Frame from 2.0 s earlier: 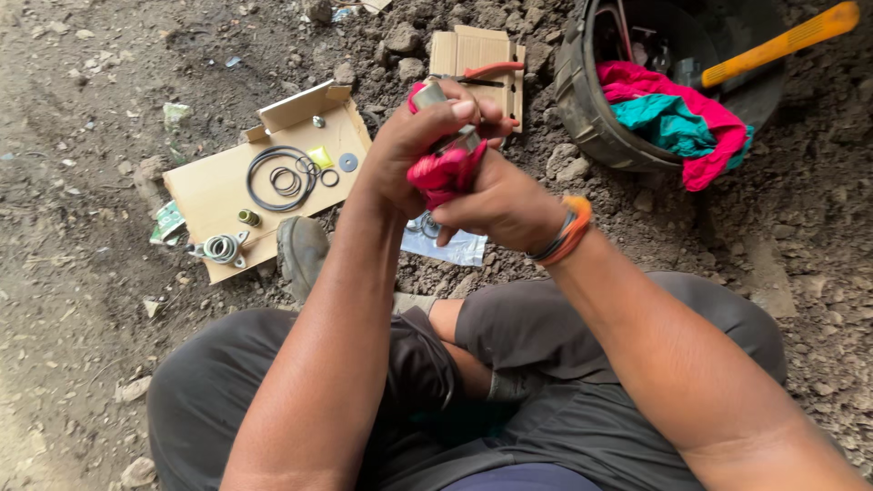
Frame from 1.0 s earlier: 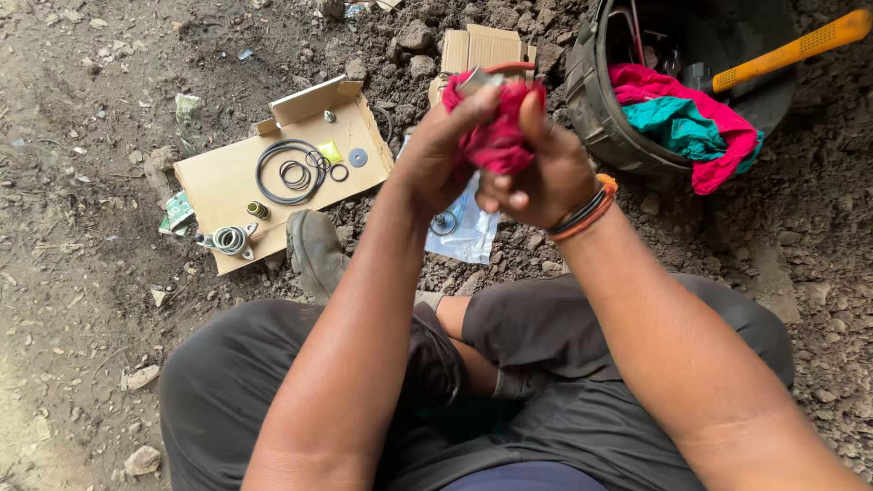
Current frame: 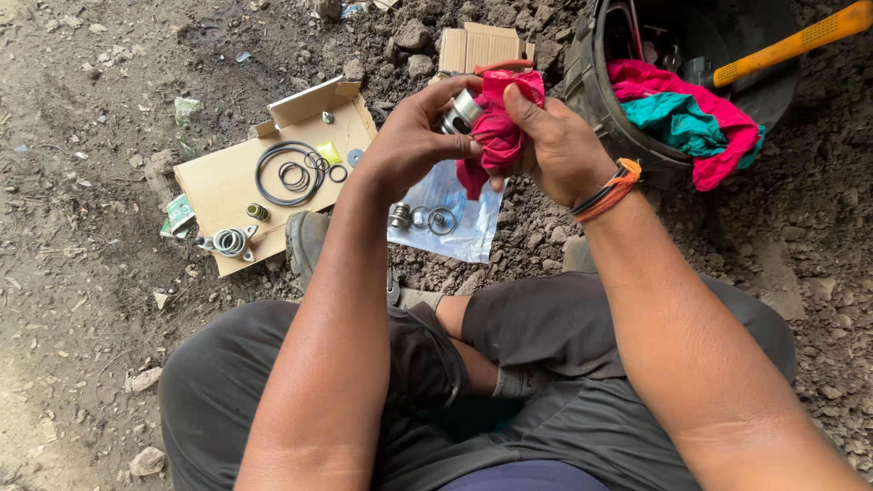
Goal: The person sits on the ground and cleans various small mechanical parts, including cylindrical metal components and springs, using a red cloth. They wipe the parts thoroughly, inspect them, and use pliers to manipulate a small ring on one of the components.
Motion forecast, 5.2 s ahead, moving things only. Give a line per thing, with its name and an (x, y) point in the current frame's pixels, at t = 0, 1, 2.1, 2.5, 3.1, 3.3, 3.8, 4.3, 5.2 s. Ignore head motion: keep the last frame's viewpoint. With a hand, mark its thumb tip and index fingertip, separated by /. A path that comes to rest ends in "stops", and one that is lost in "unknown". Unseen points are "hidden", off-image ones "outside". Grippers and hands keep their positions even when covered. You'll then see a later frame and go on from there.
red cleaning cloth: (499, 130) (511, 143) (457, 209) (470, 172) (489, 210) (543, 149) (548, 160) (494, 202) (484, 194)
cylindrical metal valve body: (464, 112) (471, 110) hidden hidden hidden (450, 108) (453, 100) (458, 100) (453, 126)
left hand: (482, 150)/(486, 83) (476, 135)/(487, 88) (444, 153)/(459, 136) (433, 166)/(442, 156) (464, 133)/(479, 100) (476, 131)/(479, 76) (476, 128)/(469, 82) (487, 125)/(476, 82) (452, 160)/(469, 118)
right hand: (520, 85)/(481, 103) (517, 91)/(502, 88) (464, 163)/(466, 171) (457, 177)/(465, 170) (530, 113)/(500, 111) (612, 60)/(600, 42) (587, 54)/(576, 67) (483, 153)/(490, 138) (488, 189)/(496, 165)

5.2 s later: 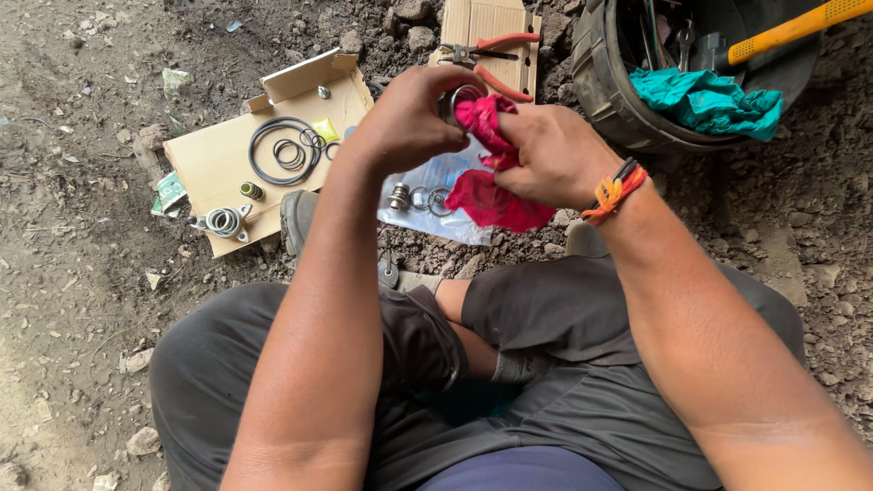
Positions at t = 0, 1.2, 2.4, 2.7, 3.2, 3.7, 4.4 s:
red cleaning cloth: (494, 177) (510, 172) (493, 189) (546, 123) (533, 97) (480, 112) (498, 82)
cylindrical metal valve body: (462, 104) (456, 91) (502, 63) (535, 43) (569, 49) (503, 88) hidden
left hand: (460, 141)/(480, 95) (459, 133)/(486, 81) (505, 97)/outside (578, 150)/(544, 55) (451, 100)/(452, 94) (470, 72)/(484, 77) (496, 65)/(497, 44)
right hand: (498, 171)/(507, 146) (539, 125)/(512, 107) (526, 117)/(483, 68) (581, 49)/(540, 48) (626, 28)/(591, 37) (493, 128)/(494, 101) (544, 68)/(501, 89)

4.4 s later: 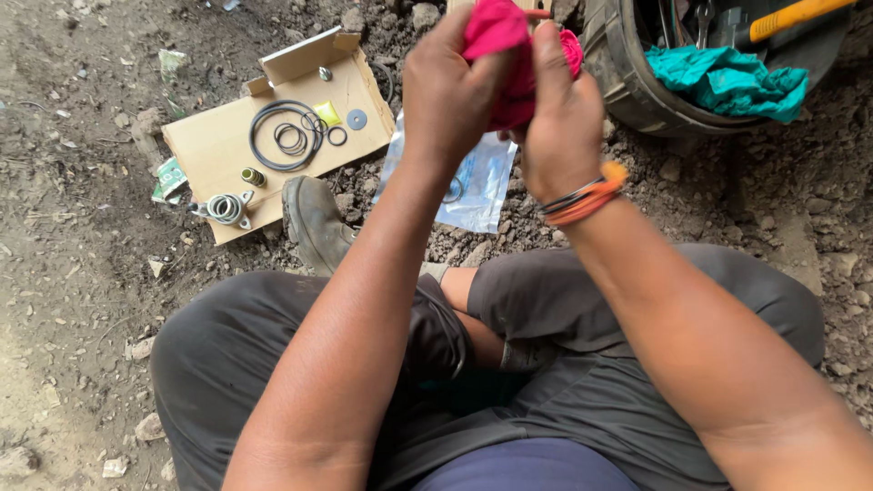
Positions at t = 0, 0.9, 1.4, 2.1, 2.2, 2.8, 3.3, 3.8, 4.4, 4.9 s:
red cleaning cloth: (507, 57) (459, 119) (529, 77) (443, 84) (433, 85) (478, 105) (492, 99) (479, 123) (486, 126) (489, 85)
cylindrical metal valve body: hidden (466, 84) (439, 56) (407, 22) (392, 21) (481, 44) (525, 29) (540, 38) (545, 39) (581, 28)
left hand: (506, 38)/(507, 14) (451, 47)/(466, 74) (523, 80)/(518, 35) (367, 13)/(400, 16) (347, 16)/(382, 10) (436, 23)/(454, 18) (435, 39)/(459, 42) (445, 45)/(466, 66) (482, 98)/(483, 79) (456, 52)/(461, 56)
right hand: (557, 40)/(510, 65) (448, 131)/(473, 101) (571, 33)/(533, 65) (477, 82)/(485, 72) (471, 94)/(474, 81) (496, 76)/(511, 13) (563, 20)/(537, 18) (586, 11)/(549, 23) (589, 11)/(558, 17) outside/(583, 21)

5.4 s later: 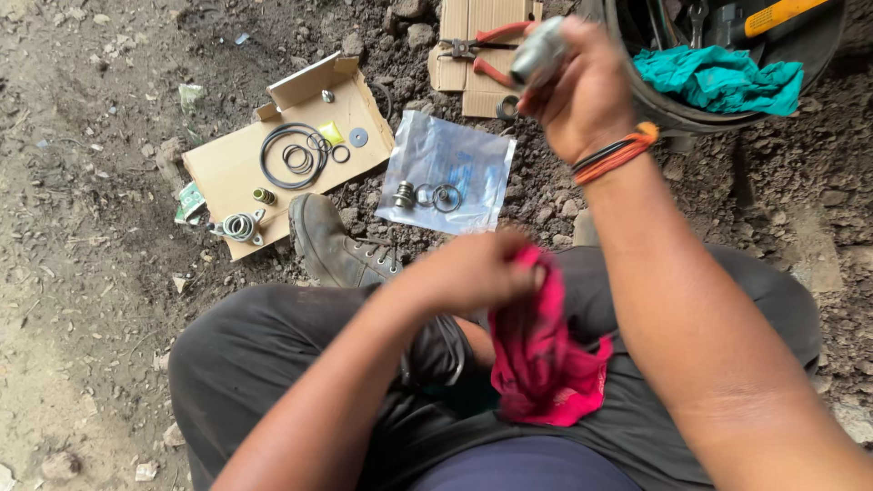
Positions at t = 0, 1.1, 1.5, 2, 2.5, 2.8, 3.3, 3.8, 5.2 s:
red cleaning cloth: (539, 348) (504, 329) stops
cylindrical metal valve body: (540, 53) (434, 106) (438, 119) (447, 119) (449, 120) (449, 118) (460, 114) (452, 117) (452, 125)
left hand: (542, 279)/(537, 258) (422, 89)/(419, 101) (426, 92)/(436, 117) (447, 127)/(446, 113) (455, 133)/(452, 115) (453, 134)/(452, 114) (446, 118)/(438, 113) (439, 117)/(437, 116) (438, 137)/(433, 132)
right hand: (575, 23)/(533, 32) (453, 76)/(443, 88) (450, 124)/(439, 101) (456, 132)/(448, 111) (456, 130)/(449, 113) (454, 130)/(450, 111) (447, 118)/(458, 98) (445, 122)/(452, 97) (442, 160)/(437, 108)

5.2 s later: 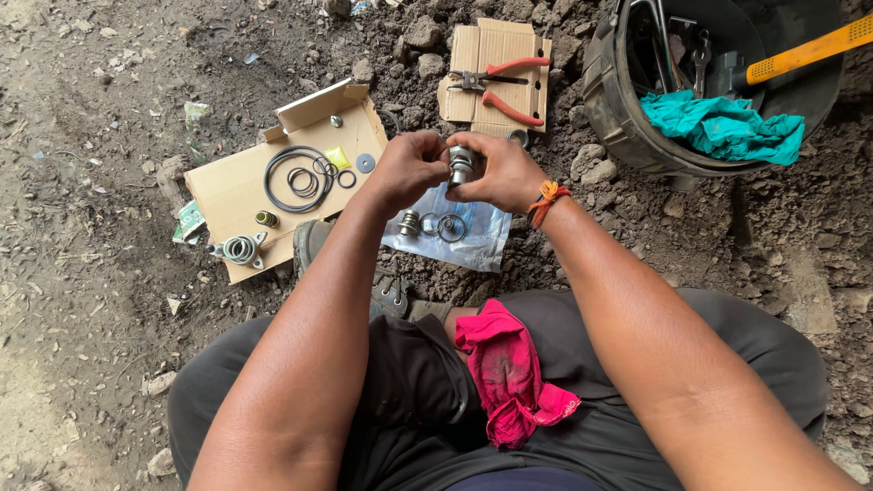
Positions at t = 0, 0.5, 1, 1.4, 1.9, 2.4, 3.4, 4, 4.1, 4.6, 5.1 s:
red cleaning cloth: (507, 374) (507, 374) (507, 374) (507, 374) (507, 374) (507, 374) (532, 186) (519, 196) (523, 200) (532, 201) (541, 200)
cylindrical metal valve body: (461, 165) (461, 162) (482, 141) (458, 160) (427, 166) (430, 162) (488, 145) (482, 122) (490, 124) (514, 117) (513, 132)
small black O-ring: (452, 175) (451, 173) (476, 166) (458, 182) (481, 181) (459, 219) stops
left hand: (446, 174)/(442, 170) (447, 173)/(444, 168) (465, 186)/(462, 182) (454, 139)/(449, 151) (435, 161)/(426, 162) (430, 155)/(432, 133) (497, 113)/(496, 135) (516, 107)/(498, 124) (524, 115)/(500, 121) (544, 116)/(528, 89) (539, 114)/(508, 140)
right hand: (451, 199)/(446, 147) (451, 196)/(449, 147) (467, 167)/(472, 127) (454, 183)/(459, 144) (475, 179)/(475, 185) (469, 220)/(481, 212) (549, 106)/(549, 98) (520, 141)/(522, 120) (525, 138)/(531, 130) (543, 127)/(539, 129) (553, 121)/(560, 138)

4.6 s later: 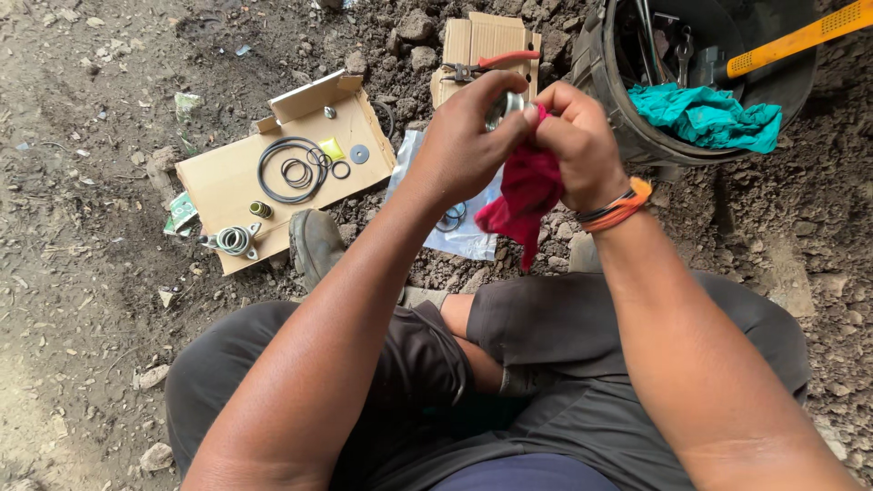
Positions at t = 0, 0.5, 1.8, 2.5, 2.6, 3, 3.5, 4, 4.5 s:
red cleaning cloth: (525, 188) (535, 186) (525, 227) (535, 148) (512, 149) (498, 160) (496, 223) (501, 174) (504, 187)
cylindrical metal valve body: (507, 108) (506, 123) (535, 157) (486, 140) (486, 141) (483, 149) (503, 125) (454, 81) (453, 74)
left hand: (537, 106)/(520, 81) (531, 104)/(501, 132) (536, 128)/(515, 133) (475, 99)/(483, 147) (479, 104)/(483, 149) (475, 116)/(482, 148) (487, 78)/(480, 96) (423, 42)/(463, 96) (430, 47)/(459, 89)
right hand: (535, 118)/(531, 121) (544, 113)/(551, 129) (525, 121)/(510, 127) (578, 56)/(577, 71) (536, 78)/(536, 98) (498, 118)/(515, 124) (520, 93)/(490, 120) (538, 87)/(494, 86) (528, 95)/(512, 98)

